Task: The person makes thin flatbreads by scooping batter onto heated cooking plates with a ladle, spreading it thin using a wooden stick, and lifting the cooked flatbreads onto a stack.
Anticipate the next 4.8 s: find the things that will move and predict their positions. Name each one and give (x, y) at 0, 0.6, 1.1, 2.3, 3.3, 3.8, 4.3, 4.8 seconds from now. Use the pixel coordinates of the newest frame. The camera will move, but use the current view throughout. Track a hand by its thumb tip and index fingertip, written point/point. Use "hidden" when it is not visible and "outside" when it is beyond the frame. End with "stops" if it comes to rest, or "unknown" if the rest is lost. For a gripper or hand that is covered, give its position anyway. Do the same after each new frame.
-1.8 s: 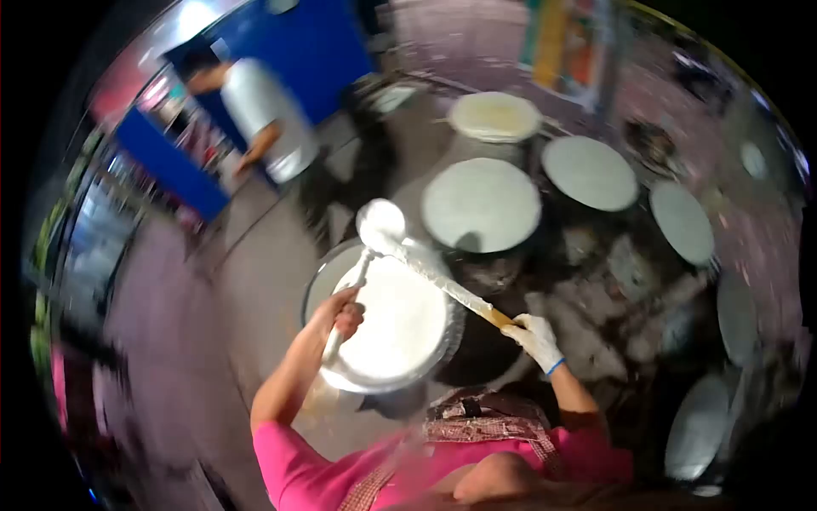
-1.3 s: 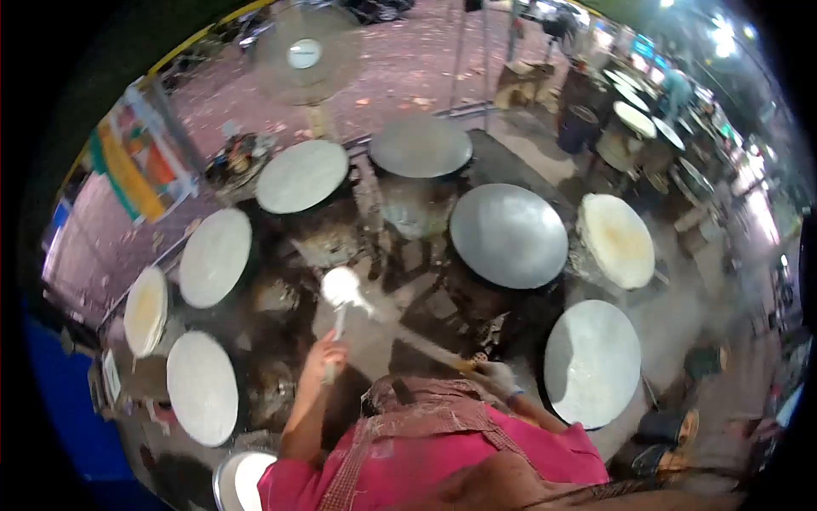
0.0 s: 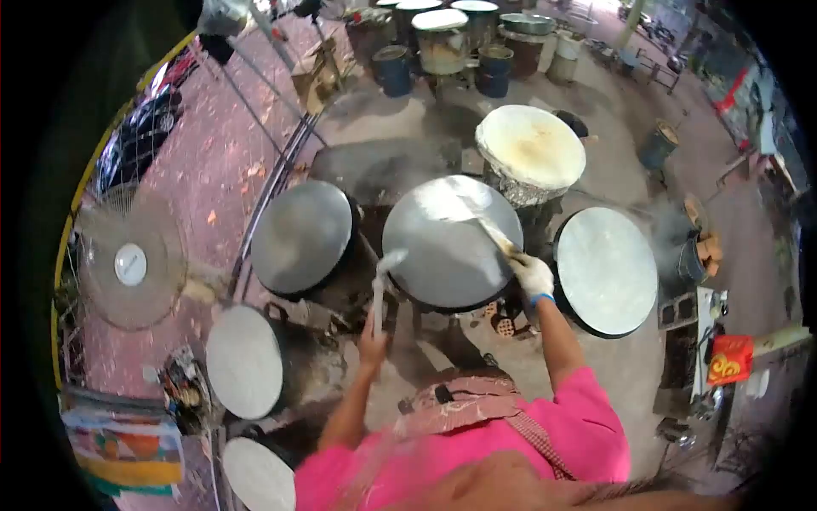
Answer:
metal ladle with white handle: (379, 287) (375, 313) (373, 345) (378, 391) (376, 407) (356, 416) (348, 440) (358, 429)
flat wooden spreading stick: (492, 230) (450, 244) (490, 197) (466, 218) (436, 237) (498, 291) (456, 310) (468, 313)
left hand: (382, 336)/(371, 312) (385, 358)/(371, 335) (391, 382)/(372, 370) (408, 415)/(387, 405) (409, 429)/(386, 423) (377, 442)/(358, 428) (360, 467)/(367, 475) (373, 461)/(377, 469)
right hand: (509, 263)/(507, 262) (486, 277)/(484, 273) (521, 231)/(523, 238) (511, 218)/(514, 221) (494, 220)/(494, 221) (537, 353)/(538, 347) (475, 355)/(477, 344) (494, 348)/(497, 341)

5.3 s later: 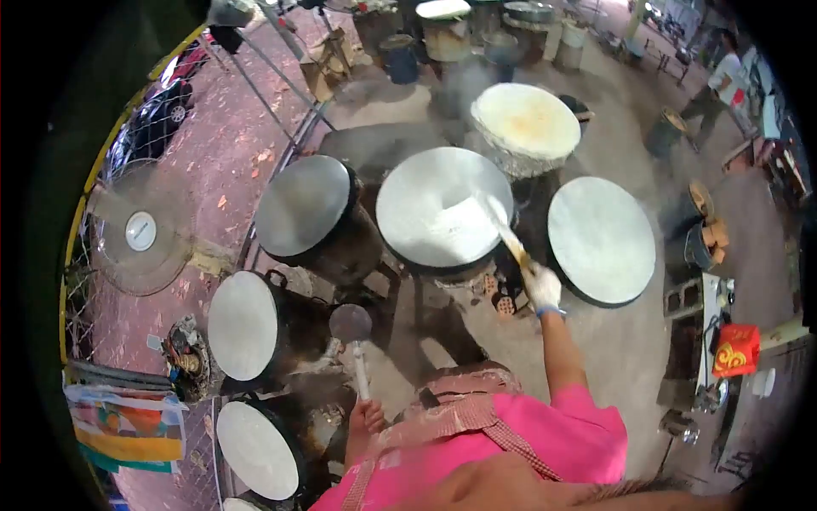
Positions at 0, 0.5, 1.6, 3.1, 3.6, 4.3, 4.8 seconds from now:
metal ladle with white handle: (359, 364) (392, 342) (357, 334) outside outside hidden outside
flat wooden spreading stick: (503, 230) (486, 157) (484, 214) (365, 483) outside outside outside
left hand: (364, 399)/(363, 412) (403, 382)/(398, 393) (362, 350)/(359, 362) outside outside unknown
right hand: (523, 270)/(526, 267) (510, 187)/(514, 187) (520, 239)/(522, 238) (380, 438)/(373, 432) outside outside outside

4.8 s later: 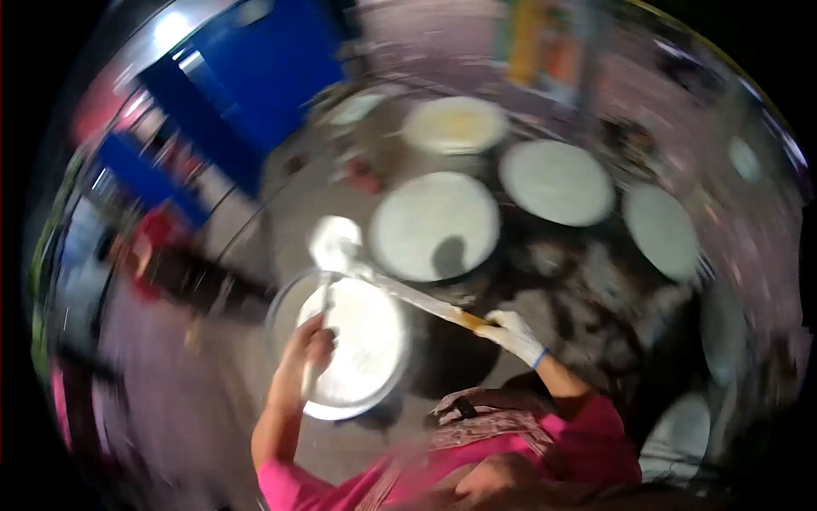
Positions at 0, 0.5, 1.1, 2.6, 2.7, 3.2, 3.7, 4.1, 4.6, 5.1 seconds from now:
metal ladle with white handle: (325, 294) (652, 279) (736, 315) (705, 277) (703, 279) (702, 282) (694, 271) (676, 269) (677, 269) (649, 249)
flat wooden spreading stick: (421, 300) (657, 345) (727, 366) (741, 341) (734, 322) (751, 333) (748, 320) (742, 322) (741, 310) (708, 374)
left hand: (319, 315)/(308, 339) (644, 276)/(647, 283) (726, 315)/(736, 310) (689, 277)/(700, 271) (688, 280)/(700, 273) (687, 281)/(698, 274) (679, 280)/(689, 266) (665, 283)/(665, 266) (667, 285)/(671, 267) (639, 255)/(645, 243)
right hand: (477, 331)/(484, 326) (658, 399)/(659, 400) (710, 383)/(710, 387) (729, 358)/(725, 358) (725, 345)/(722, 344) (748, 358)/(744, 356) (744, 349)/(742, 351) (741, 347)/(737, 347) (741, 343)/(738, 345) (682, 403)/(677, 403)

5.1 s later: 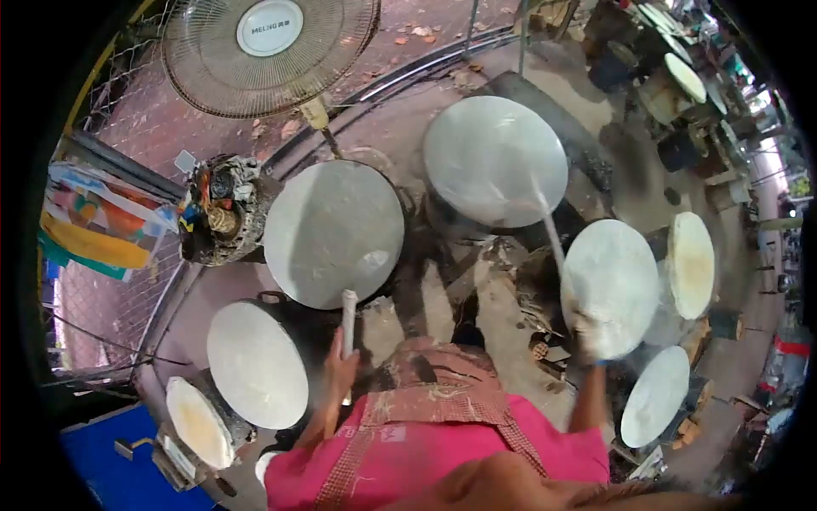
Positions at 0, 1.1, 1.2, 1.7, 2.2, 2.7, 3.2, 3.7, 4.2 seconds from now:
metal ladle with white handle: (349, 319) (329, 318) (334, 312) (364, 278) (328, 288) (326, 292) (381, 227) (470, 206) (398, 295)
flat wooden spreading stick: (553, 236) (500, 240) (547, 221) (546, 222) (555, 169) (501, 196) (563, 184) (511, 220) (449, 234)
left hand: (355, 351)/(340, 326) (352, 364)/(331, 334) (357, 361)/(336, 331) (377, 333)/(360, 308) (351, 336)/(331, 315) (351, 330)/(336, 314) (380, 246)/(376, 260) (478, 215)/(469, 222) (402, 310)/(414, 305)
right hand: (568, 317)/(564, 313) (510, 278)/(516, 266) (532, 268)/(535, 258) (534, 248)/(538, 241) (536, 210)/(539, 209) (513, 250)/(516, 245) (565, 239)/(565, 236) (523, 279)/(526, 271) (496, 296)/(503, 280)

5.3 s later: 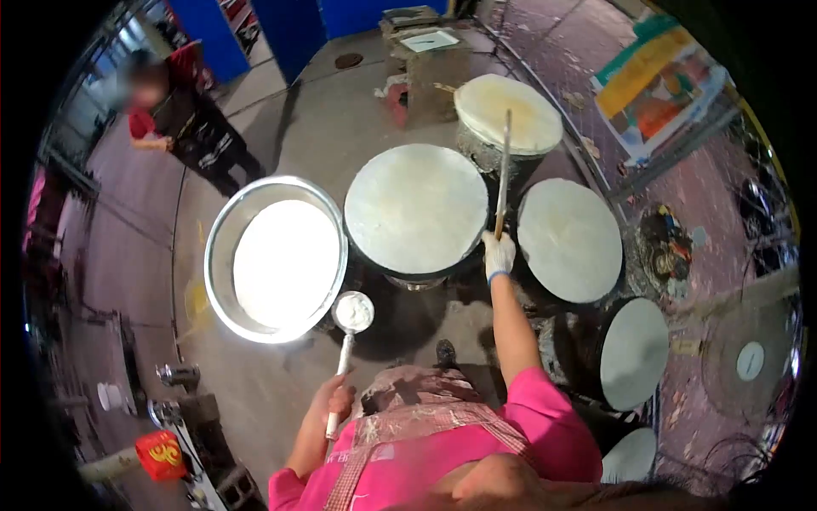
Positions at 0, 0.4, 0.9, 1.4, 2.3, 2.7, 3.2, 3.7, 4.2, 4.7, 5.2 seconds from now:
metal ladle with white handle: (346, 351) (307, 379) (269, 353) (330, 311) (303, 308) (287, 319) (192, 278) (135, 254) (282, 261) (393, 196) (395, 162)
flat wooden spreading stick: (504, 176) (480, 148) (428, 40) outside (393, 138) (298, 279) (274, 267) (233, 226) (360, 282) (482, 231) (446, 207)
thin round flatbread: (416, 208) (414, 208) (388, 150) (537, 59) (509, 114) stops
left hand: (341, 374)/(351, 366) (310, 399)/(316, 388) (274, 376)/(277, 366) (329, 326)/(332, 342) (309, 327)/(318, 341) (286, 325)/(288, 329) (196, 287)/(195, 302) (139, 277)/(144, 268) (278, 267)/(273, 279) (393, 213)/(393, 217) (380, 204)/(385, 174)
right hand: (487, 233)/(494, 238) (474, 211)/(482, 217) (438, 108)/(448, 111) (541, 23)/(543, 20) (441, 161)/(447, 155) (324, 262)/(336, 253) (303, 294)/(320, 283) (275, 266)/(279, 257) (394, 323)/(402, 315) (503, 306)/(515, 293) (459, 253)/(466, 250)

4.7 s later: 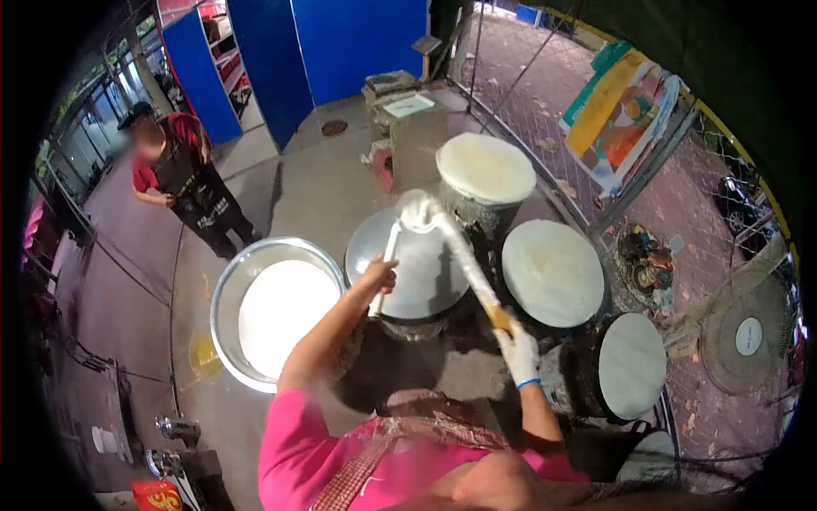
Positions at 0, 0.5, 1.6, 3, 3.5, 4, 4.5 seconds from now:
metal ladle with white handle: (393, 245) (391, 218) (340, 306) (330, 364) (326, 389) (316, 406) (281, 411)
flat wooden spreading stick: (471, 268) (438, 255) (428, 244) (405, 257) (415, 277) (448, 304) (386, 326)
left hand: (394, 260)/(394, 264) (380, 256)/(383, 229) (333, 354)/(326, 325) (349, 397)/(336, 380) (350, 417)/(333, 404) (334, 438)/(317, 422) (297, 449)/(282, 428)
right hand: (497, 330)/(506, 318) (453, 294)/(459, 291) (454, 280)/(451, 279) (455, 265)/(461, 270) (474, 268)/(478, 271) (512, 304)/(510, 308) (406, 367)/(412, 360)

